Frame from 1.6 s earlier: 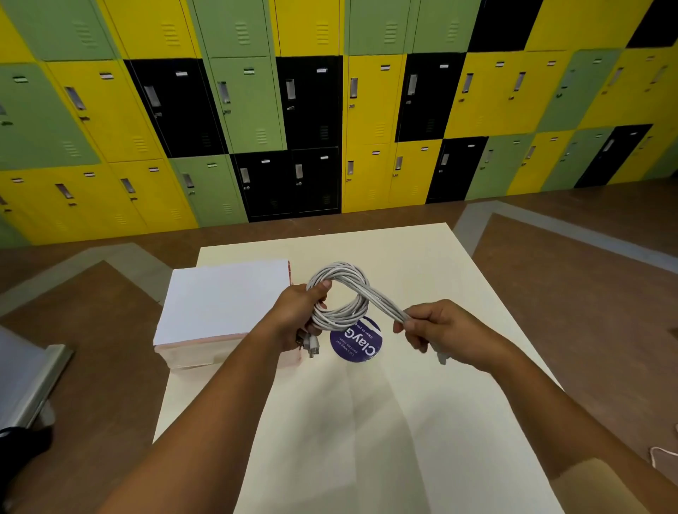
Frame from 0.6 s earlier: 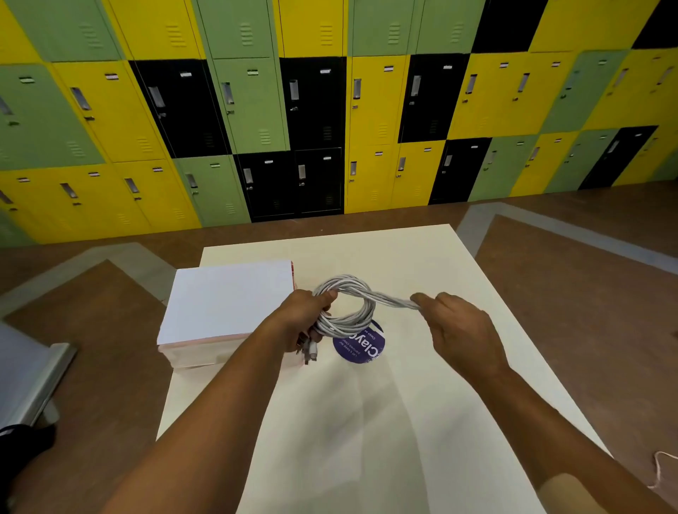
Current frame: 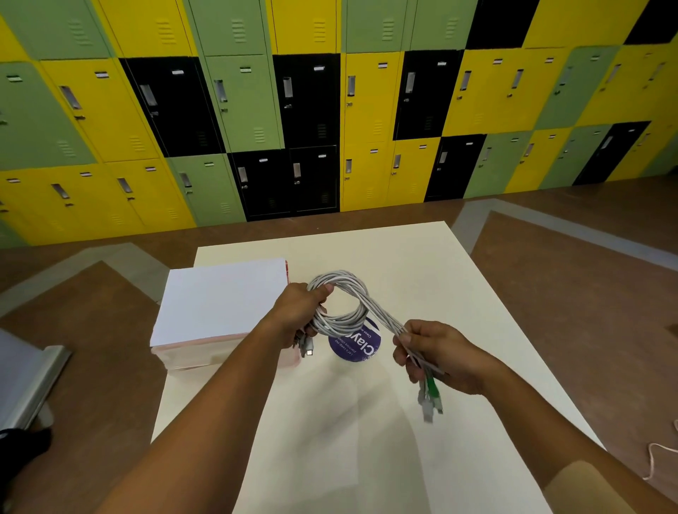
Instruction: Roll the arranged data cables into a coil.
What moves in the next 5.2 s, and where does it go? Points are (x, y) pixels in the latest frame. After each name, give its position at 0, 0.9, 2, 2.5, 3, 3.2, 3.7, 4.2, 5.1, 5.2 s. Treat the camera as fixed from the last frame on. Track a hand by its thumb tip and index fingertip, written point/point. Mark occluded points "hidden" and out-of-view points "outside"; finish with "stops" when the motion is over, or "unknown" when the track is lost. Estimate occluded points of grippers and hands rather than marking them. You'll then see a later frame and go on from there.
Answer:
bundle of white data cables: (347, 309) (359, 316) (356, 305) (354, 302) (348, 299) (350, 302) (361, 300) (367, 301) (376, 310) (377, 309)
left hand: (333, 284)/(324, 303) (348, 288)/(336, 309) (342, 275)/(335, 288) (339, 274)/(335, 290) (333, 273)/(331, 291) (335, 277)/(333, 295) (345, 284)/(344, 308) (352, 286)/(359, 305) (357, 289)/(369, 311) (358, 291)/(370, 313)
right hand: (400, 338)/(399, 349) (408, 362)/(403, 373) (395, 344)/(414, 352) (389, 339)/(387, 349) (388, 339)/(389, 344) (392, 340)/(394, 346) (409, 295)/(405, 295) (411, 284)/(407, 285) (407, 300)/(397, 293) (404, 306)/(393, 298)

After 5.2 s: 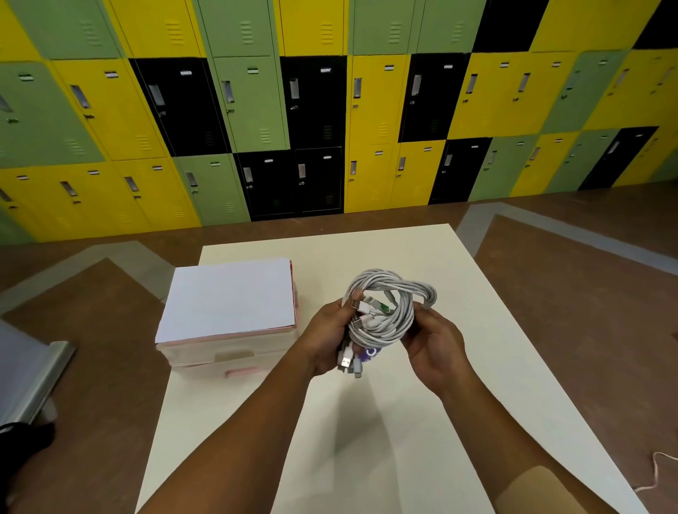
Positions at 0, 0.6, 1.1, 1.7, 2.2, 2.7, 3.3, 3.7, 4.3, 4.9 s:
bundle of white data cables: (380, 309) (385, 315) (386, 318) (382, 307) (387, 303) (393, 319) (383, 331) (370, 329) (359, 326) (350, 349)
left hand: (362, 292)/(374, 314) (368, 304)/(378, 323) (381, 297)/(376, 317) (363, 286)/(363, 307) (377, 285)/(368, 296) (383, 304)/(368, 312) (380, 328)/(373, 336) (372, 305)/(358, 312) (354, 296)/(338, 307) (367, 312)/(352, 300)
right hand: (408, 308)/(397, 299) (403, 317)/(392, 307) (384, 323)/(376, 321) (394, 324)/(373, 317) (378, 314)/(380, 309) (371, 337)/(368, 339) (396, 347)/(388, 346) (380, 345)/(377, 350) (371, 333)/(386, 309) (369, 335)/(374, 326)

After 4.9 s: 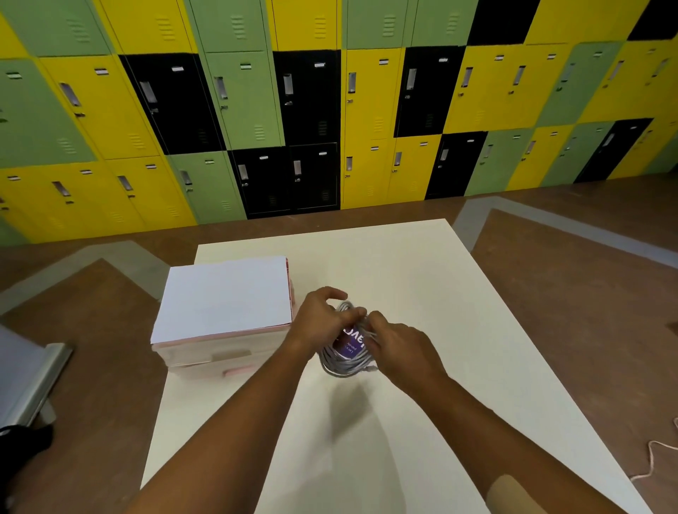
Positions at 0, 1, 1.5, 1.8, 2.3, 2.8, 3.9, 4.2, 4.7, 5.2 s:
bundle of white data cables: (347, 346) (355, 357) (379, 331) (376, 332) (370, 328) (375, 323) (371, 334) (367, 325) (374, 316) (373, 319)
left hand: (364, 308)/(349, 297) (373, 331)/(363, 327) (374, 311)/(374, 301) (363, 300)/(369, 301) (358, 289)/(360, 290) (363, 290)/(367, 286) (367, 290)/(372, 311) (363, 299)/(361, 304) (362, 312)/(365, 310) (355, 301)/(359, 320)
right hand: (367, 331)/(371, 322) (383, 344)/(375, 327) (387, 327)/(386, 331) (378, 332)/(379, 317) (377, 321)/(382, 309) (395, 296)/(386, 287) (392, 300)/(381, 295) (384, 315)/(386, 294) (387, 306)/(391, 285) (387, 310)/(390, 289)

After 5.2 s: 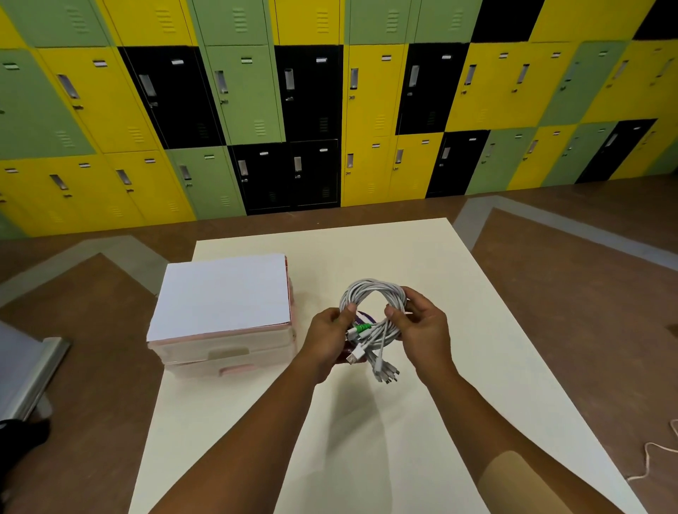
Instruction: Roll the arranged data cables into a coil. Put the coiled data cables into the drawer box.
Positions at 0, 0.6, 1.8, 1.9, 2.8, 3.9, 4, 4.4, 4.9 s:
bundle of white data cables: (373, 319) (364, 331) stops
clear plastic drawer: (232, 368) (232, 368) (232, 368) (232, 368) (229, 368) (227, 409) (227, 409) (219, 402) (219, 402)
left hand: (355, 301)/(359, 320) (364, 342)/(346, 328) (329, 362)/(325, 357) (312, 376)/(312, 375) (172, 385)/(177, 364) (168, 423)/(160, 436) (170, 422)/(161, 434) (246, 375)/(239, 391) (355, 326)/(340, 323)
right hand: (387, 310)/(391, 290) (384, 331)/(387, 320) (380, 346)/(382, 351) (372, 359)/(376, 373) (282, 366)/(283, 342) (292, 406)/(301, 414) (289, 406)/(300, 415) (337, 354)/(336, 366) (382, 329)/(386, 324)

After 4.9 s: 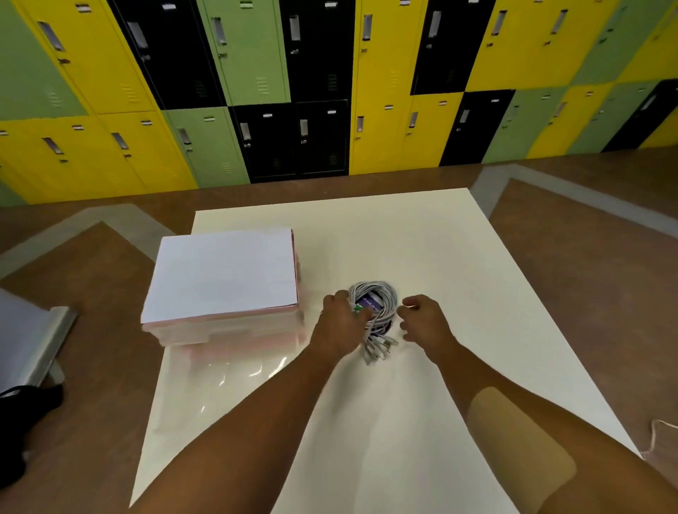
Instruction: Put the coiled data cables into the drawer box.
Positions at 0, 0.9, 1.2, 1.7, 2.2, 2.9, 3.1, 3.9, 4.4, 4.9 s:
bundle of white data cables: (373, 311) (376, 308) (341, 321) (260, 360) (247, 364) (240, 359) (244, 357) (247, 343) stops
clear plastic drawer: (225, 384) (225, 384) (225, 384) (225, 384) (225, 384) (225, 384) (225, 384) (225, 384) (228, 380) (232, 351)
left hand: (369, 307)/(352, 303) (366, 321)/(357, 309) (325, 349)/(317, 330) (215, 364)/(225, 380) (202, 377)/(212, 384) (206, 386)/(213, 370) (219, 380)/(217, 367) (174, 388)/(153, 363) (186, 422)/(178, 375) (190, 372)/(169, 342)
right hand: (397, 310)/(401, 305) (396, 313)/(395, 299) (361, 320)/(352, 328) (265, 344)/(267, 353) (254, 345)/(256, 350) (252, 367)/(250, 358) (253, 377)/(251, 367) (279, 362)/(295, 347) (286, 402)/(294, 363) (285, 358)/(306, 320)

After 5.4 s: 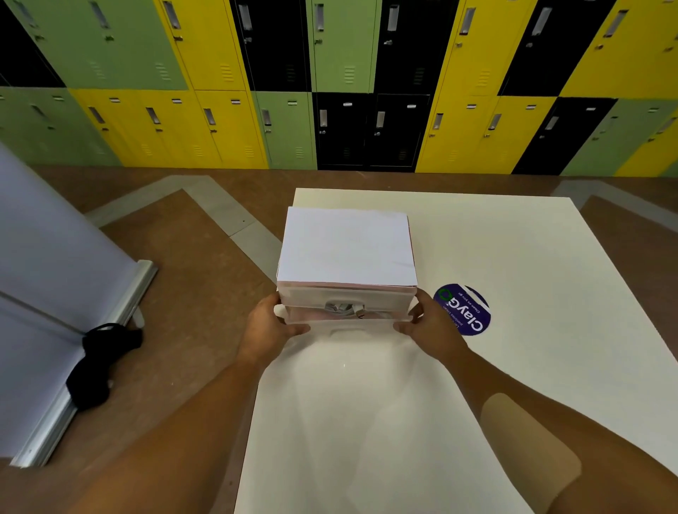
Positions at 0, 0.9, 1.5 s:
left hand: (310, 329)/(296, 300) (306, 322)/(292, 295) (307, 312)/(295, 290)

